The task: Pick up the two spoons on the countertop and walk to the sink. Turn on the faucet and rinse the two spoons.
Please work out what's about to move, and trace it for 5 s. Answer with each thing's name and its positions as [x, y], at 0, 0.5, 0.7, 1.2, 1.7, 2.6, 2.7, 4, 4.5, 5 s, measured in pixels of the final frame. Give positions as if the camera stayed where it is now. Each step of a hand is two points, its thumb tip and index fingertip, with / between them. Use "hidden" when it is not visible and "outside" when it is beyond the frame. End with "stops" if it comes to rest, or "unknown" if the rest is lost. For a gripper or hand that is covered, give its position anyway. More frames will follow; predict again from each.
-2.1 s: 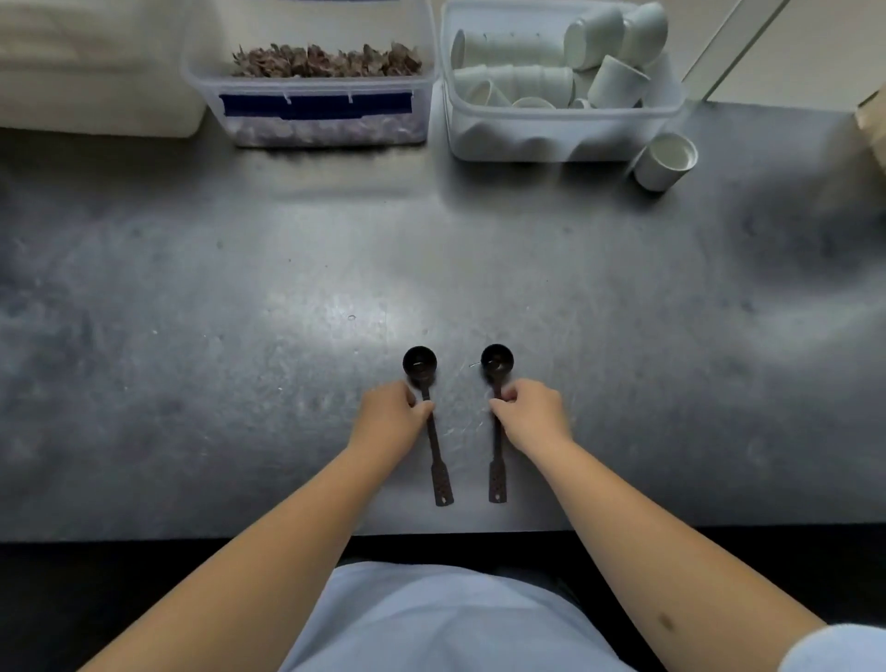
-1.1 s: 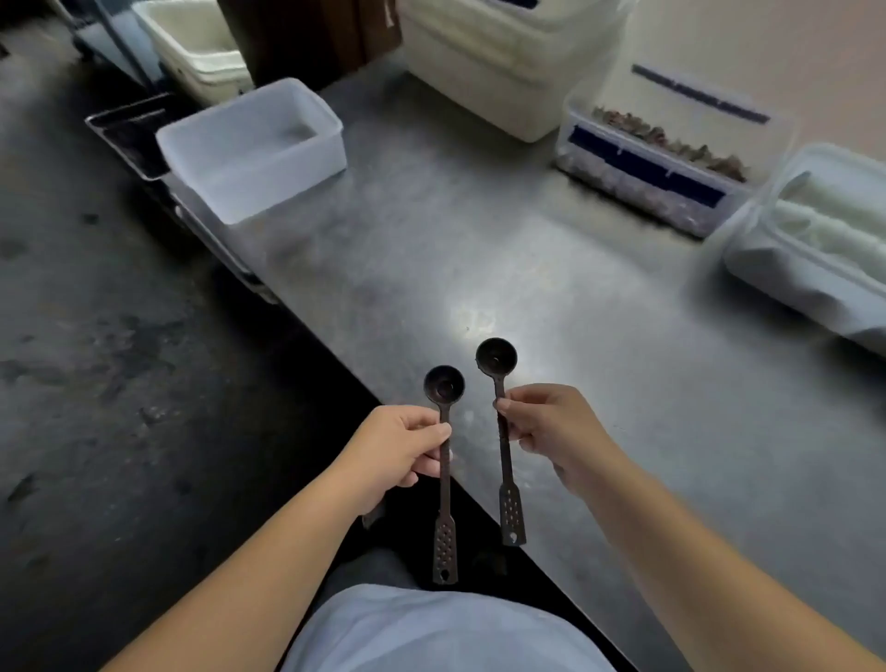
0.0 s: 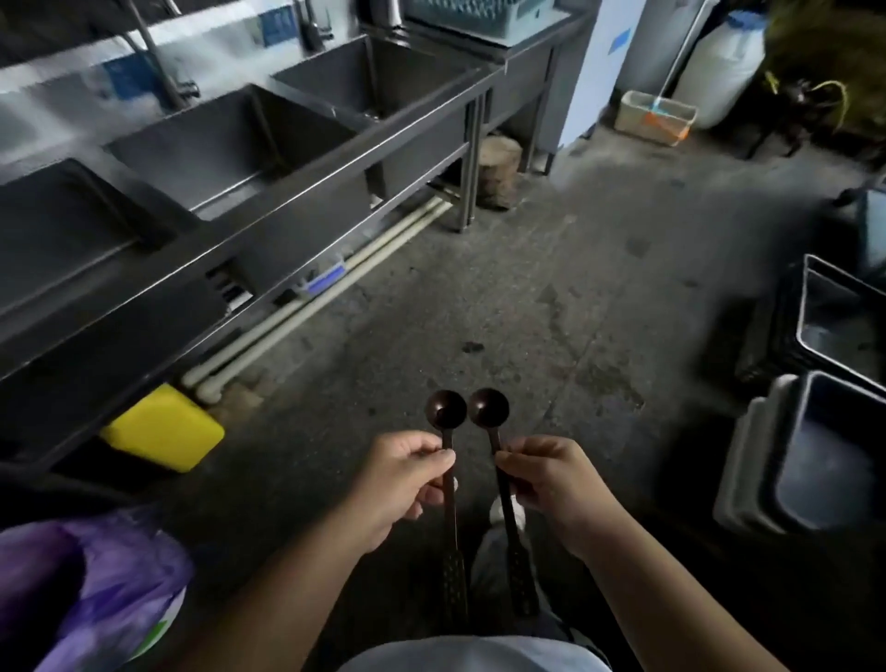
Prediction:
dark brown measuring spoon: [448, 499] [413, 281] [380, 243] [286, 163] [250, 130] [273, 244] [275, 246] [261, 212] stops
dark brown measuring spoon: [504, 496] [446, 265] [409, 227] [310, 145] [275, 114] [296, 214] [299, 217] [296, 210] stops
left hand: [451, 455]/[451, 445] [401, 254]/[402, 257] [367, 221]/[367, 224] [276, 148]/[276, 153] [244, 129]/[242, 124] [266, 242]/[264, 244] [269, 244]/[266, 245] [187, 82]/[175, 77] [187, 83]/[173, 79] [187, 84]/[174, 88]
right hand: [495, 463]/[492, 475] [430, 253]/[428, 249] [393, 218]/[388, 214] [298, 139]/[294, 139] [269, 115]/[264, 109] [297, 214]/[293, 210] [299, 217]/[295, 214] unknown

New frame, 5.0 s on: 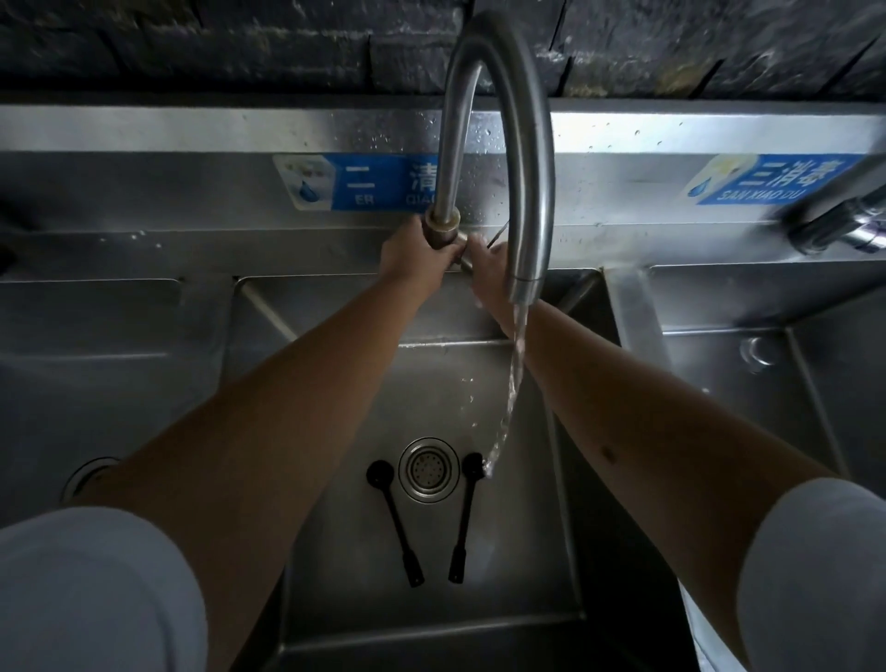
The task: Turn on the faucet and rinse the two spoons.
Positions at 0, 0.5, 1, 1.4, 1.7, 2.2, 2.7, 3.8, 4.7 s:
dark brown measuring spoon: [465, 517] [465, 517] [466, 518] [467, 523] [478, 543] [497, 568] [515, 548] [500, 407] [506, 509]
left hand: [460, 246]/[436, 228] [462, 430]/[468, 449] [466, 511]/[467, 512] [460, 522]/[470, 515] [470, 495]/[478, 498] [492, 491]/[494, 488] [498, 489]/[518, 490] [496, 369]/[518, 363] [497, 484]/[512, 476]
right hand: [482, 242]/[474, 259] [469, 429]/[459, 445] [466, 506]/[463, 516] [456, 512]/[458, 520] [467, 524]/[459, 529] [486, 539]/[472, 545] [500, 516]/[486, 517] [493, 401]/[476, 391] [499, 500]/[483, 494]

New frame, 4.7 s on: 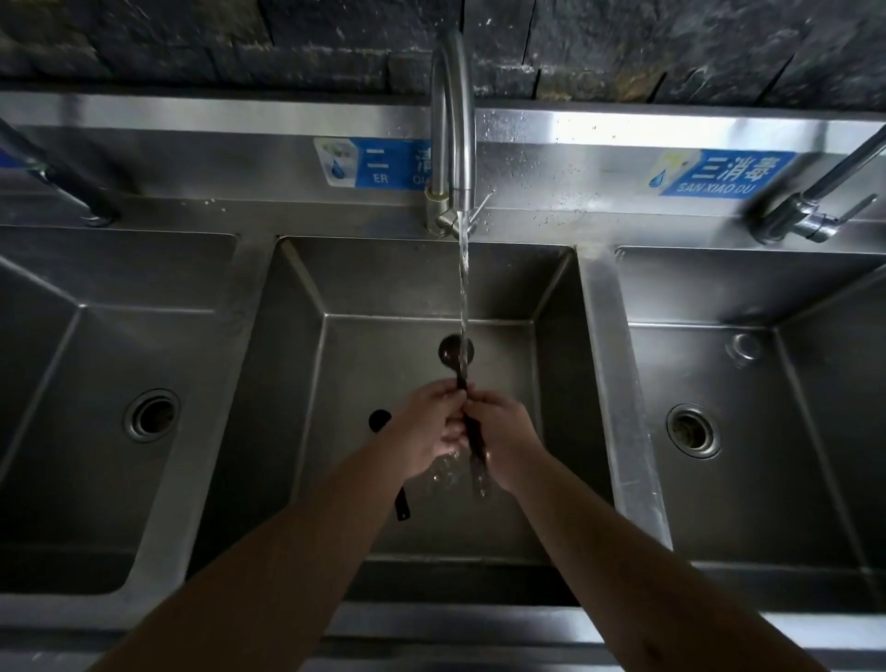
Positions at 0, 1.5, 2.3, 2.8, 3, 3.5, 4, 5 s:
dark brown measuring spoon: [469, 416] [536, 489] [746, 475] [688, 498] [682, 502] [688, 495] stops
left hand: [464, 397]/[477, 391] [527, 467]/[537, 458] [743, 460]/[754, 457] [691, 491]/[691, 488] [682, 495]/[680, 491] [696, 472]/[678, 466] [666, 362]/[655, 351] [383, 454]/[380, 448]
right hand: [464, 408]/[452, 402] [518, 469]/[518, 474] [739, 475]/[738, 460] [690, 489]/[686, 496] [686, 495]/[681, 497] [696, 496]/[697, 507] [651, 380]/[646, 363] [388, 460]/[392, 459]

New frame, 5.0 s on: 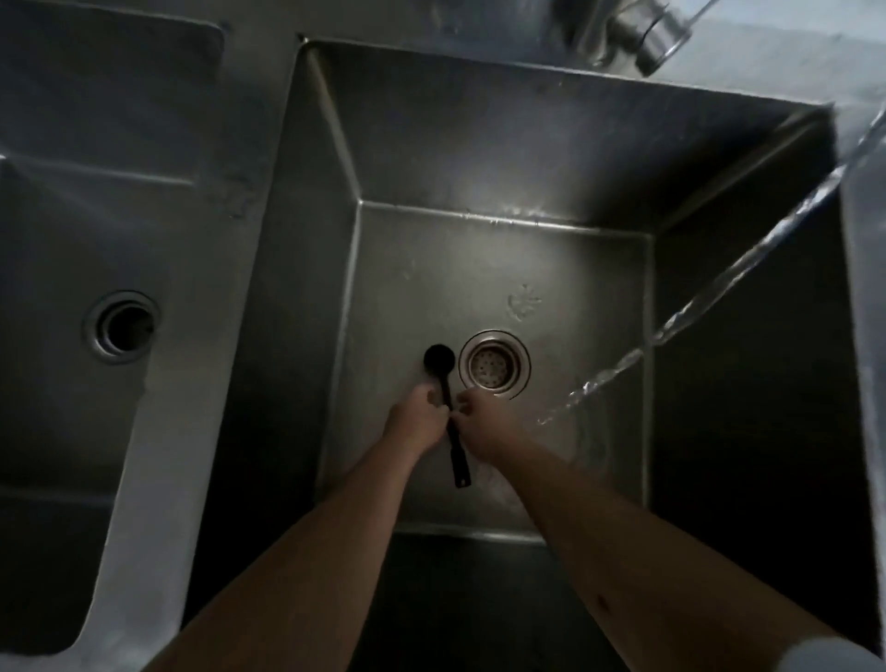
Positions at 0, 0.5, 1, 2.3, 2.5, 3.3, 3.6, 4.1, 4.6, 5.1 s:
dark brown measuring spoon: [450, 416] [478, 441] [608, 472] [621, 446] [635, 404] [769, 154] [687, 316] [649, 472] [660, 412] [779, 218]
left hand: [445, 406]/[437, 395] [476, 415]/[476, 414] [596, 398]/[599, 380] [614, 360]/[641, 388] [625, 363]/[657, 374] [741, 131]/[821, 99] [679, 270]/[703, 256] [640, 424]/[654, 421] [651, 384]/[684, 384] [747, 205]/[759, 172]
right hand: [451, 415]/[454, 412] [467, 430]/[465, 436] [600, 455]/[591, 462] [616, 427]/[600, 424] [627, 384]/[612, 370] [717, 156]/[758, 132] [665, 309]/[644, 287] [637, 453]/[610, 446] [648, 400]/[622, 383] [727, 229]/[703, 198]

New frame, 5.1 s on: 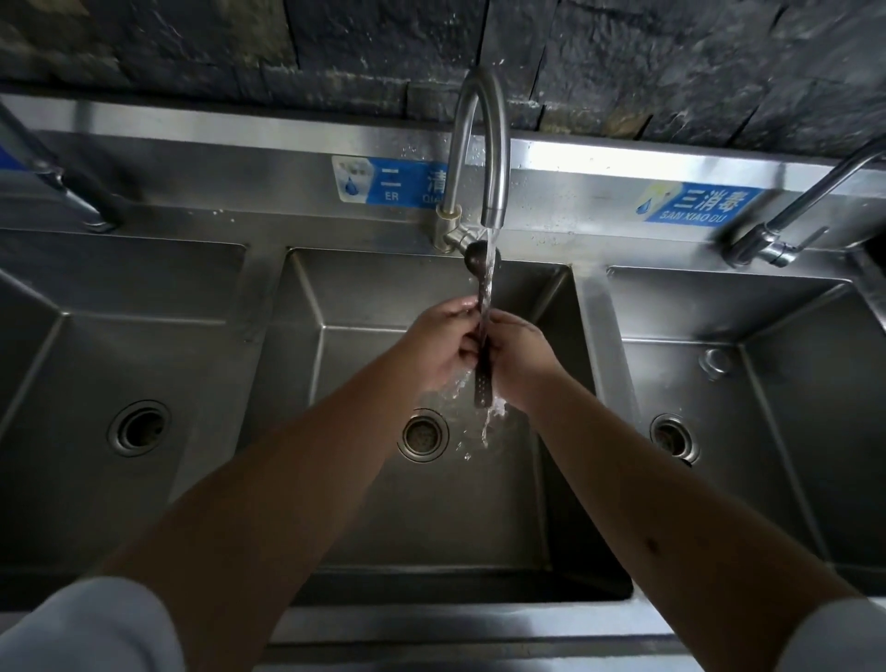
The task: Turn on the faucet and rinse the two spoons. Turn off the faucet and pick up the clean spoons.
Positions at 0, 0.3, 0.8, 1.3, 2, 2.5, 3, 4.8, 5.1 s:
dark brown measuring spoon: [483, 326] [485, 286] [494, 435] [581, 499] [684, 468] [640, 493] [661, 474] stops
left hand: [478, 321]/[489, 307] [478, 278]/[497, 269] [488, 416]/[497, 413] [579, 475]/[580, 473] [683, 462]/[682, 457] [640, 481]/[640, 478] [678, 441]/[665, 434] [439, 261]/[460, 204] [445, 266]/[462, 206]
right hand: [475, 330]/[464, 319] [476, 291]/[464, 276] [492, 430]/[474, 422] [578, 495]/[564, 490] [678, 466]/[680, 467] [641, 491]/[636, 493] [688, 454]/[683, 457] unknown

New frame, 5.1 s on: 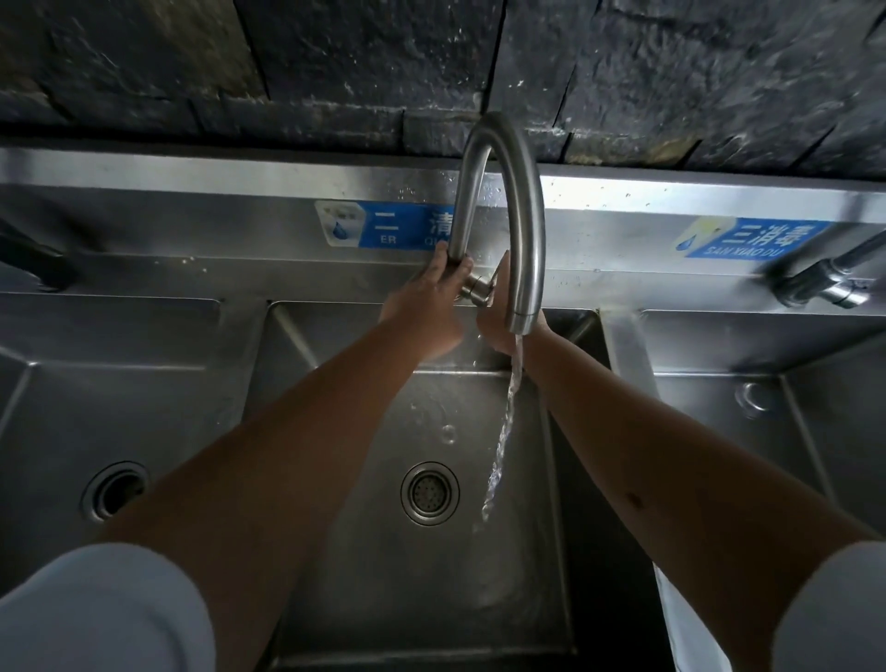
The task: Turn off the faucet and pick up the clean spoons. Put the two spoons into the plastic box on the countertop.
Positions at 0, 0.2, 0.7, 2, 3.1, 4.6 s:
dark brown measuring spoon: [704, 550] [704, 550] [704, 550] [704, 550] [717, 534] outside
dark brown measuring spoon: [708, 575] [708, 575] [708, 575] [708, 575] [769, 549] outside
left hand: [453, 328]/[472, 255] [475, 336]/[471, 260] [475, 480]/[465, 417] [781, 584]/[768, 580] [722, 514]/[721, 519] outside
right hand: [500, 281]/[503, 259] [492, 324]/[505, 289] [471, 481]/[494, 405] [778, 594]/[767, 578] [764, 539]/[758, 539] outside

